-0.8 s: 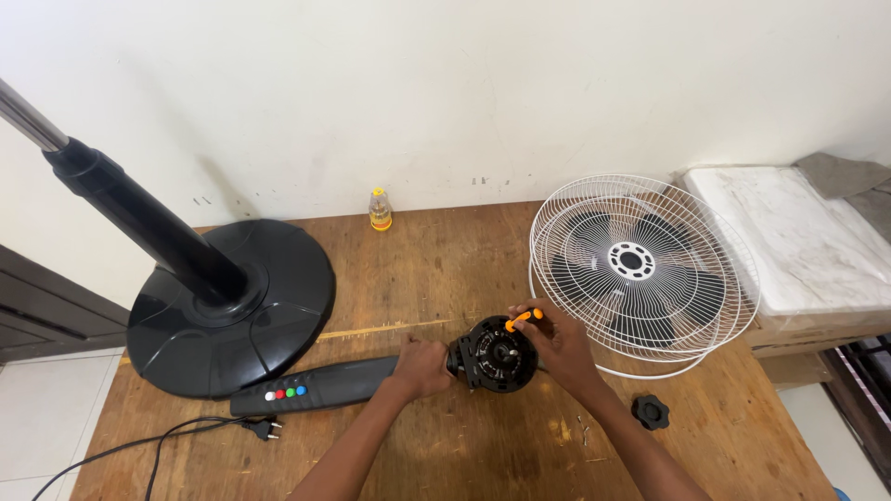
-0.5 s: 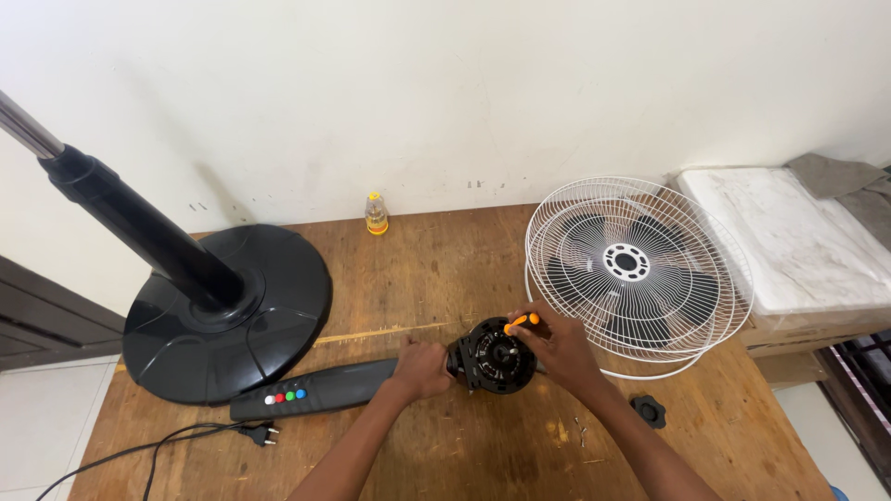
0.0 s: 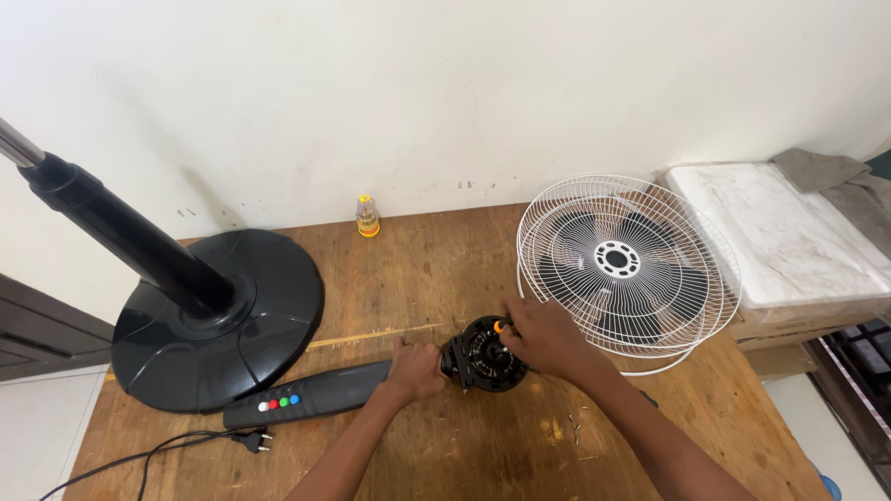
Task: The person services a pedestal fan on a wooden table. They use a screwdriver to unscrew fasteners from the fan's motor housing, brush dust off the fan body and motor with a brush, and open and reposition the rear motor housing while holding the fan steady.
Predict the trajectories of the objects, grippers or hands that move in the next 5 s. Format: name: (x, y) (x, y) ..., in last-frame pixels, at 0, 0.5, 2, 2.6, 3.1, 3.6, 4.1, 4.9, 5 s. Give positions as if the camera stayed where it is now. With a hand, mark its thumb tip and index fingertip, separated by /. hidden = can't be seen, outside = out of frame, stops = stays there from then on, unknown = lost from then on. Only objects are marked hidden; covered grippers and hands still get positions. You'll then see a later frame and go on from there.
left hand: (436, 374)/(429, 376) (437, 373)/(430, 374) (435, 377)/(441, 332) stops
right hand: (503, 330)/(513, 315) (508, 328)/(513, 303) (494, 315)/(515, 312) (496, 331)/(499, 297) (497, 334)/(504, 298) (493, 328)/(502, 296) (506, 331)/(508, 308) (500, 318)/(516, 313) (504, 324)/(506, 303)

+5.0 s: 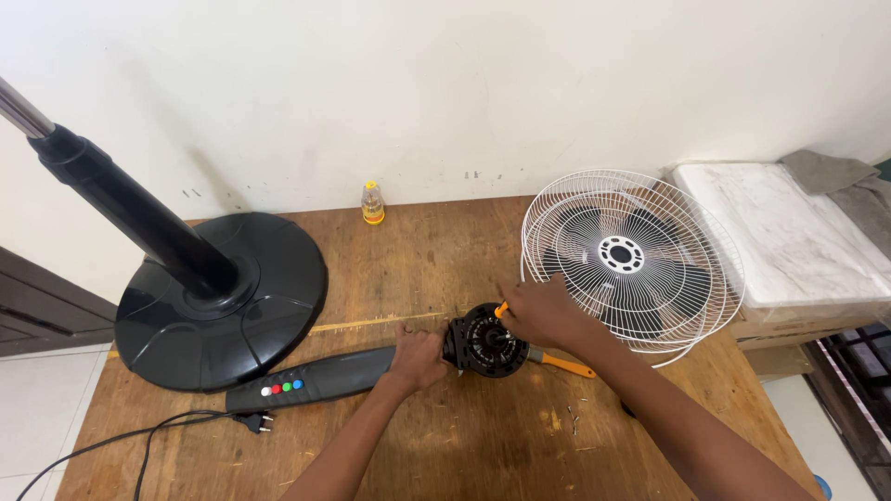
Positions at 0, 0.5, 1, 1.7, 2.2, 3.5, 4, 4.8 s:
right hand: (506, 315)/(508, 295) (496, 306)/(505, 295) (494, 314)/(505, 303) (497, 313)/(504, 304) (499, 307)/(500, 299) (504, 309)/(503, 303) (496, 309)/(509, 303) (508, 310)/(521, 308)

